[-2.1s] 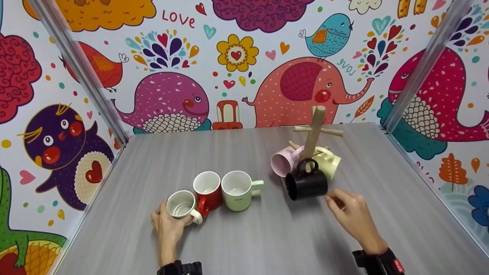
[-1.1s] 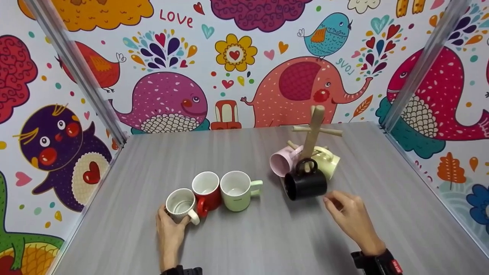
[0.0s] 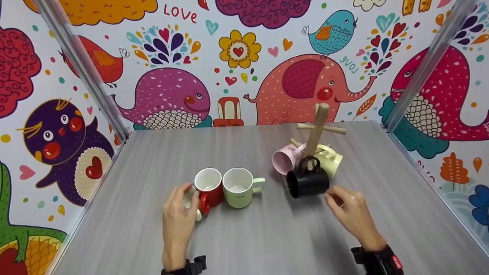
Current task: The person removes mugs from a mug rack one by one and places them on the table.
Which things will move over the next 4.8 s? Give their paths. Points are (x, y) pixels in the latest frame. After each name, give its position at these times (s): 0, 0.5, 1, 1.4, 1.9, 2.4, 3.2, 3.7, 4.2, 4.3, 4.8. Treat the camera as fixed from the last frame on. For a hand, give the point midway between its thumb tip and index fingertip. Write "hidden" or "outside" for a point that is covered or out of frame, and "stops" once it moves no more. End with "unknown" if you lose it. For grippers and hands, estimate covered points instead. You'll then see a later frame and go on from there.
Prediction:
left hand: (193, 193) (234, 207) (240, 212) (246, 214) (263, 223) (279, 236) (292, 245) (295, 235) (293, 228) stops
right hand: (326, 200) (324, 200) (321, 200) (322, 194) (321, 180) (319, 170) (315, 163) stops

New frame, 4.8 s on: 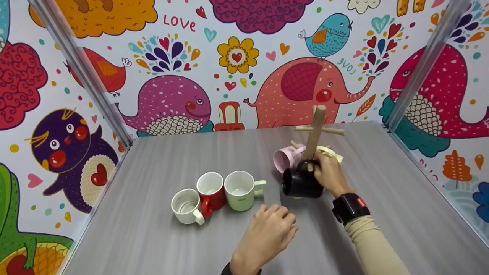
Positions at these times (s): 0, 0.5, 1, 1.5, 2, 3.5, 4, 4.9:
black mug: (303, 183) (301, 184) (298, 184) (295, 185) (294, 187) (306, 188) (304, 188) (294, 193)
left hand: (293, 230) (290, 230) (286, 227) (282, 224) (276, 218) (264, 214) (265, 208) (266, 204)
right hand: (314, 168) (318, 170) (319, 173) (318, 176) (316, 178) (327, 187) (324, 186) (313, 189)

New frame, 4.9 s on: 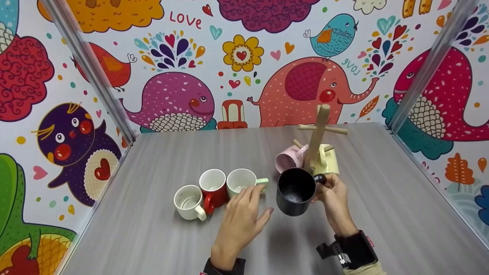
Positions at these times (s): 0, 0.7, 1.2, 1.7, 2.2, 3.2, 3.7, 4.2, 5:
black mug: (296, 191) (286, 196) (279, 199) (274, 202) (275, 202) (275, 204) (272, 204) (268, 203) (257, 202)
left hand: (268, 201) (277, 202) (278, 203) (278, 206) (278, 206) (278, 207) (275, 207) (270, 206) (259, 206)
right hand: (315, 187) (308, 190) (299, 194) (295, 197) (297, 198) (295, 199) (292, 198) (303, 190) (315, 180)

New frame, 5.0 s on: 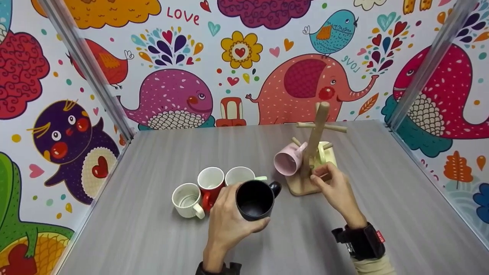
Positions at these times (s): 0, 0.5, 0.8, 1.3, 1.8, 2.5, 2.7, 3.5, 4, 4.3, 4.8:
black mug: (255, 201) (232, 205) (219, 210) (206, 220) (201, 225) (192, 227) (192, 228) stops
left hand: (257, 205) (234, 207) (221, 211) (208, 219) (202, 226) (194, 228) (192, 229) (192, 231) (191, 233) (190, 233) (189, 228)
right hand: (314, 178) (318, 175) (321, 175) (324, 175) (328, 175) (333, 173) (334, 173) (336, 171) stops

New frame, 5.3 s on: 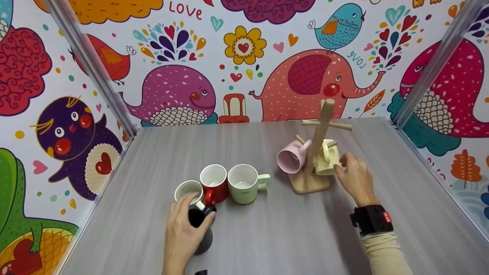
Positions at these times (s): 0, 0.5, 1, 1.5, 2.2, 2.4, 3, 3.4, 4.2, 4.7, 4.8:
pale yellow mug: (327, 158) (327, 158) (327, 158) (327, 158) (324, 158) (324, 158) (324, 156) (327, 152) (336, 152) (339, 155) (340, 156)
left hand: (206, 207) (247, 202) (286, 211) (305, 220) (314, 226) (314, 226) (313, 225) (311, 225) stops
right hand: (338, 167) (336, 166) (331, 162) (329, 160) (323, 159) (322, 157) (325, 155) (331, 153) (342, 155) (349, 159) (350, 159)

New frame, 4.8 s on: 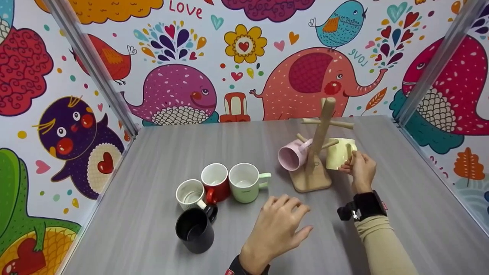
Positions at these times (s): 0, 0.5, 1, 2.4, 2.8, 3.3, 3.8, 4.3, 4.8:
pale yellow mug: (341, 154) (343, 158) (349, 159) (351, 159) (348, 159) (338, 162) (321, 168) (303, 176) (294, 181)
left hand: (309, 222) (306, 221) (303, 218) (286, 199) (283, 196) (281, 192) stops
right hand: (351, 157) (356, 160) (366, 166) (377, 177) (376, 178) (369, 183) (355, 187) (339, 193) (331, 196)

